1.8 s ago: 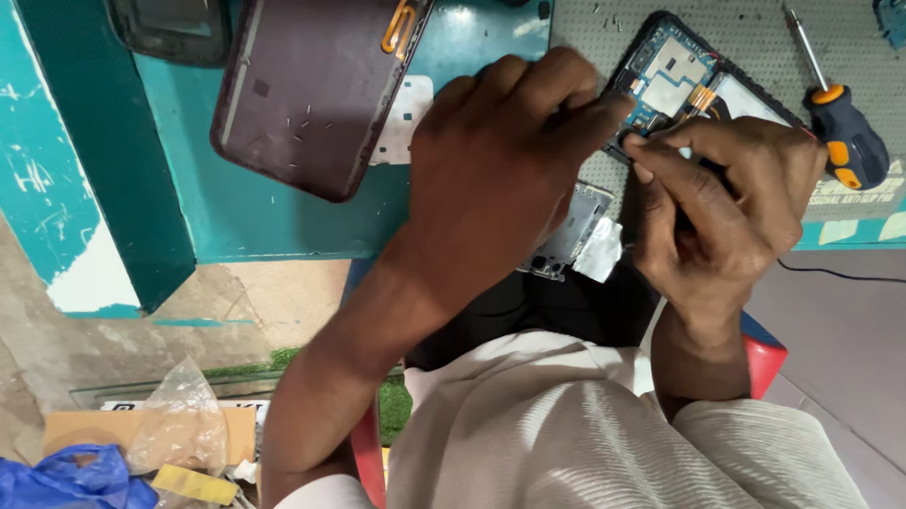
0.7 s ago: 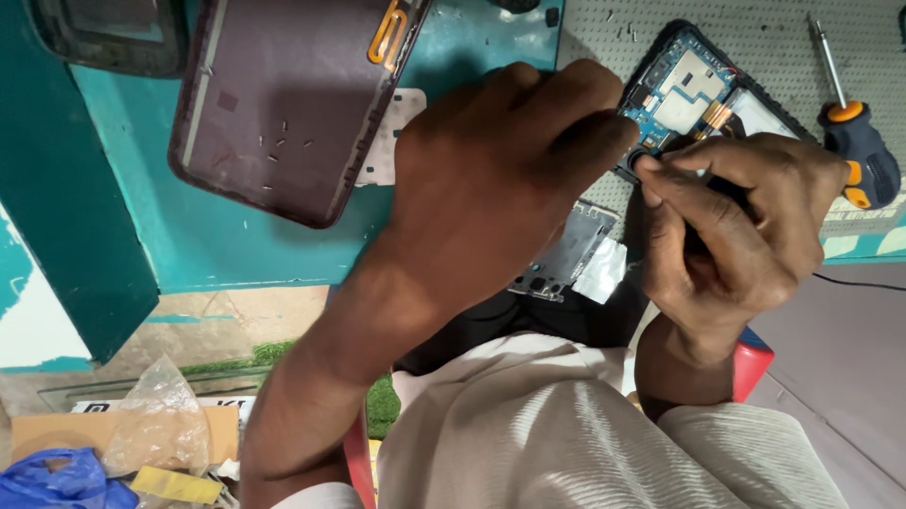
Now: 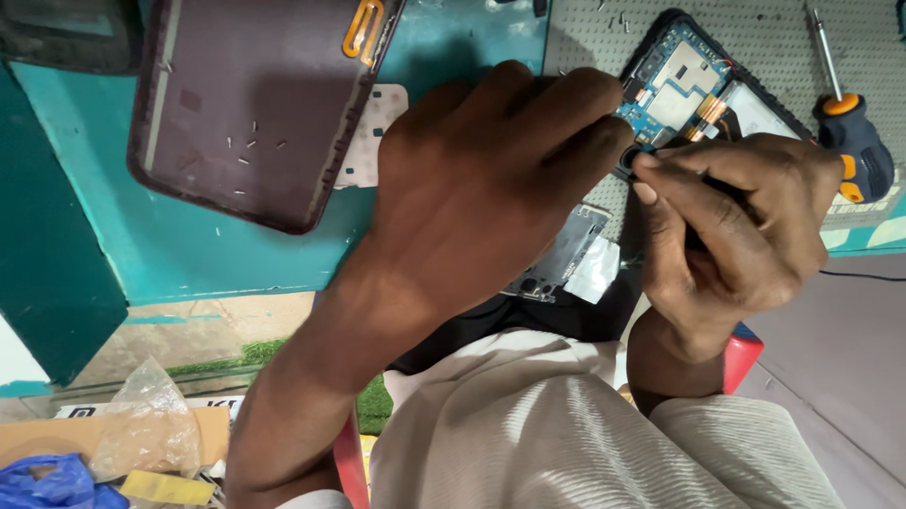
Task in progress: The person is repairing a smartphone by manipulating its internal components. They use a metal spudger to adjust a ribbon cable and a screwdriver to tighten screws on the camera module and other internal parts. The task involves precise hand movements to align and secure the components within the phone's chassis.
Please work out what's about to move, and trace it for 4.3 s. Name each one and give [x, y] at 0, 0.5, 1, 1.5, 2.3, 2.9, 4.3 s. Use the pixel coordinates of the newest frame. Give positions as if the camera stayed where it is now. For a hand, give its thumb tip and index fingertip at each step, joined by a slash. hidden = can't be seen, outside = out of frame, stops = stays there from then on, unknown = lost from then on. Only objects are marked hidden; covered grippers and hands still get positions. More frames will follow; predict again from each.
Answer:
opened smartphone: [715, 112] [715, 111] [696, 94] [687, 94] [706, 114] [717, 123] [715, 133]
left hand: [576, 160]/[591, 132] [579, 153]/[596, 126] [580, 158]/[599, 127] [581, 161]/[604, 132] [581, 163]/[595, 135] [600, 150]/[604, 132] [598, 145]/[604, 132]
right hand: [632, 185]/[650, 160] [636, 183]/[653, 160] [647, 189]/[665, 147] [676, 179]/[669, 166] [616, 169]/[636, 166] [635, 217]/[688, 157] [623, 206]/[665, 174]

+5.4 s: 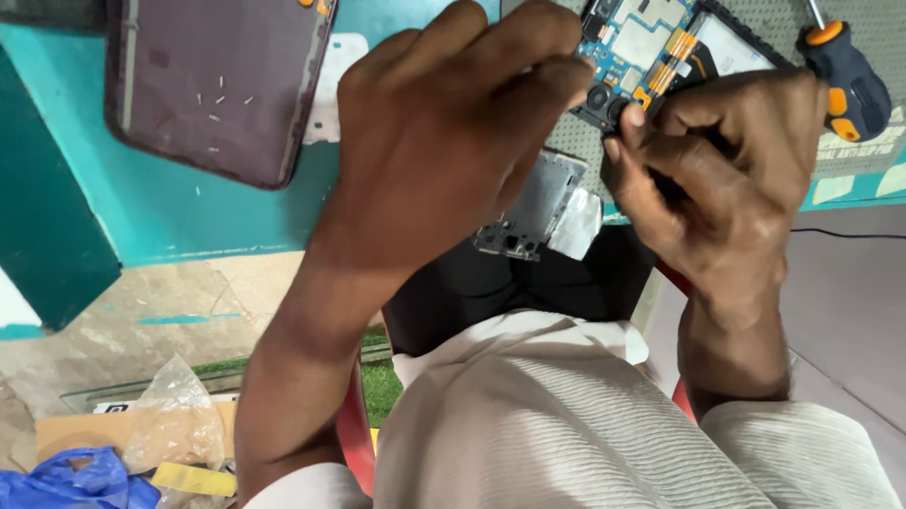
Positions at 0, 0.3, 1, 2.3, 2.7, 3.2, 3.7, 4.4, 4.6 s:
opened smartphone: [687, 68] [691, 72] [691, 67] [693, 68] [698, 83] [689, 130] [671, 124] [661, 87] [661, 84]
black motherboard cover plate with foil flap: [535, 205] [535, 205] [535, 205] [535, 205] [535, 205] [527, 218] [593, 258] [601, 56] [601, 54]
triple-lens camera module: [606, 102] [600, 101] [597, 100] [583, 115] [583, 115] [583, 115] [583, 115] hidden hidden
left hand: [536, 105]/[555, 86] [532, 102]/[553, 78] [535, 95]/[563, 72] [521, 71]/[556, 43] [330, 96]/[345, 32] [481, 252]/[521, 238] [553, 317]/[572, 286] [473, 86]/[546, 18] [484, 98]/[549, 39]
right hand: [608, 145]/[639, 149] [612, 147]/[640, 123] [609, 145]/[630, 110] [629, 147]/[672, 103] [731, 128]/[752, 125] [721, 170]/[747, 172] [555, 308]/[605, 239] [547, 164]/[599, 95] [547, 158]/[597, 86]

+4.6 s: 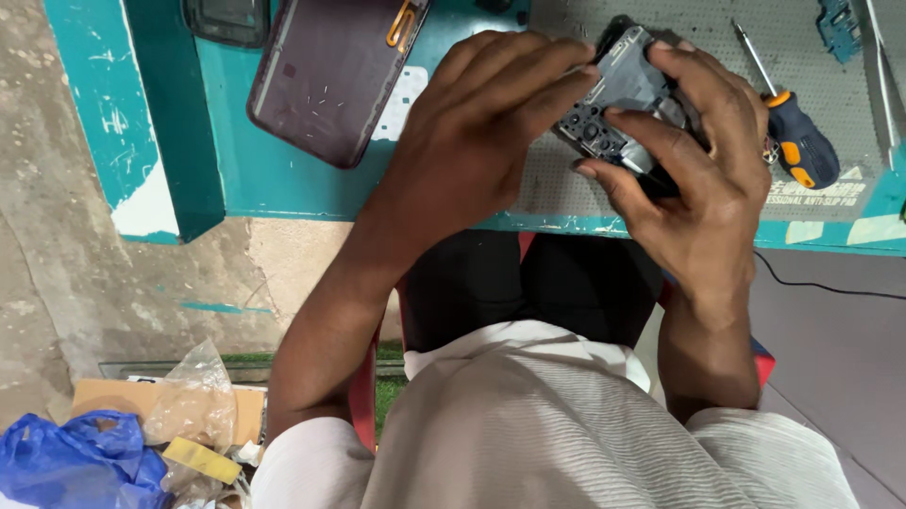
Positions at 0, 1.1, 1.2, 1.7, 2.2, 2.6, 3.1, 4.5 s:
opened smartphone: [662, 120] [669, 121] [669, 123] [655, 127] [631, 112] [624, 110] [655, 126] [649, 125]
black motherboard cover plate with foil flap: [619, 95] [628, 90] [628, 91] [651, 95] [684, 93] [679, 91] [631, 82] [624, 72]
triple-lens camera module: hidden hidden hidden [585, 90] [588, 105] [582, 104] [593, 118] [598, 112]
left hand: [528, 119]/[581, 77] [557, 136]/[584, 84] [558, 143]/[577, 82] [553, 138]/[574, 110] [554, 130]/[575, 108] [540, 104]/[569, 78] [568, 113]/[581, 82] [563, 114]/[564, 90]
right hand: [571, 172]/[614, 117] [580, 173]/[624, 115] [581, 173]/[628, 117] [594, 173]/[651, 119] [627, 160]/[686, 121] [607, 175]/[667, 130] [581, 168]/[626, 138] [592, 164]/[617, 130]

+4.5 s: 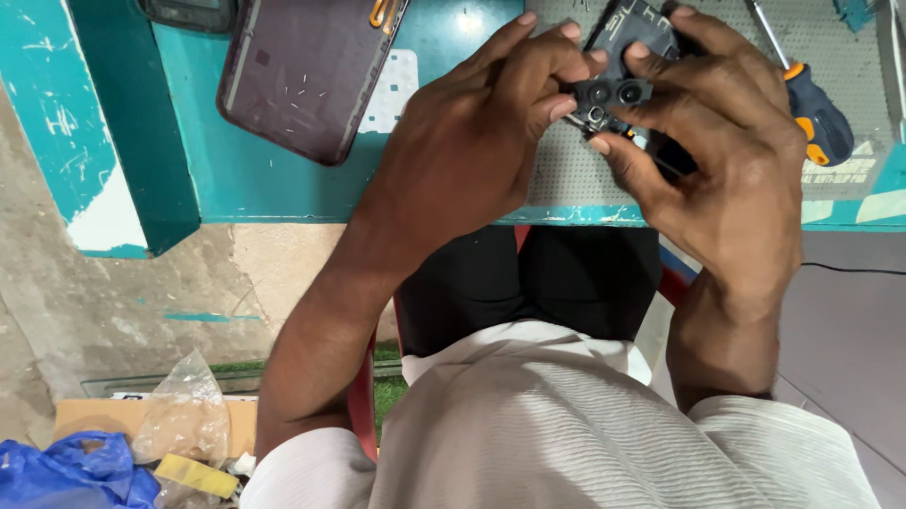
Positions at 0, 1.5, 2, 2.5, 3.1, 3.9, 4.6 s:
opened smartphone: [658, 106] [705, 142] [700, 331] [648, 439] [685, 464] [646, 378] [627, 358]
black motherboard cover plate with foil flap: [630, 49] [668, 104] [692, 336] [647, 442] [683, 465] [666, 351] [642, 318]
triple-lens camera module: [604, 93] [523, 44] [523, 44] hidden hidden hidden hidden
left hand: [569, 97]/[569, 70] [605, 162]/[587, 69] [609, 356]/[636, 314] [614, 460]/[629, 442] [658, 471]/[662, 466] [618, 390]/[627, 344] [608, 365]/[617, 310]
right hand: [598, 149]/[624, 113] [596, 139]/[756, 100] [706, 342]/[798, 276] [689, 426]/[694, 405] [695, 484]/[703, 423] [713, 359]/[692, 327] [680, 332]/[671, 308]

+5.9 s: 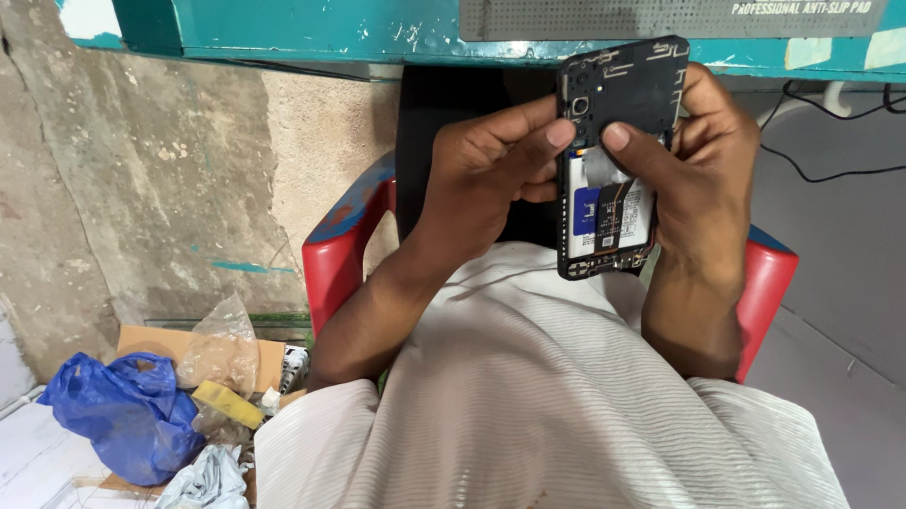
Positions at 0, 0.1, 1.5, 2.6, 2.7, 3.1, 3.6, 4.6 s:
opened smartphone: [617, 160] [617, 158] [617, 153] [601, 148] [606, 149] [570, 194] [559, 2] outside
black motherboard cover plate with foil flap: [623, 93] [623, 93] [621, 89] [605, 80] [610, 81] [551, 144] outside outside
metal tweezers: hidden hidden hidden hidden hidden hidden outside [845, 7]
left hand: [561, 133]/[584, 101] [559, 132]/[583, 96] [558, 132]/[576, 98] [560, 118]/[576, 76] [567, 121]/[578, 78] [542, 179]/[550, 157] outside outside
right hand: [613, 127]/[632, 86] [607, 127]/[625, 92] [590, 152]/[626, 90] [595, 134]/[603, 100] [599, 133]/[607, 99] [546, 200]/[550, 121] outside [869, 18]/[887, 14]

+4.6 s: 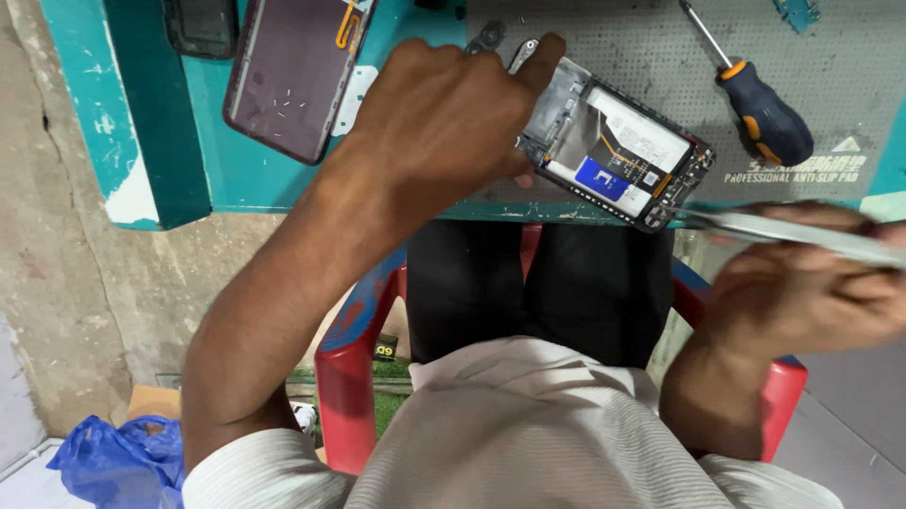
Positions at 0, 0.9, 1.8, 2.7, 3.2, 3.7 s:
opened smartphone: [612, 141] [562, 137] [549, 157] [591, 150] [586, 146] [599, 134]
black motherboard cover plate with foil flap: [555, 105] [522, 110] [510, 114] [554, 109] [544, 115] [554, 106]
metal tweezers: [800, 235] [678, 222] [666, 98] [709, 95] [710, 153] [689, 185]
left hand: [522, 177]/[544, 29] [504, 176]/[503, 88] [485, 166]/[503, 133] [525, 126]/[524, 117] [530, 135]/[508, 116] [538, 128]/[512, 112]
right hand: [819, 250]/[838, 243] [629, 184]/[714, 219] [650, 122]/[690, 70] [690, 102]/[738, 85] [634, 146]/[732, 134] [613, 163]/[662, 168]

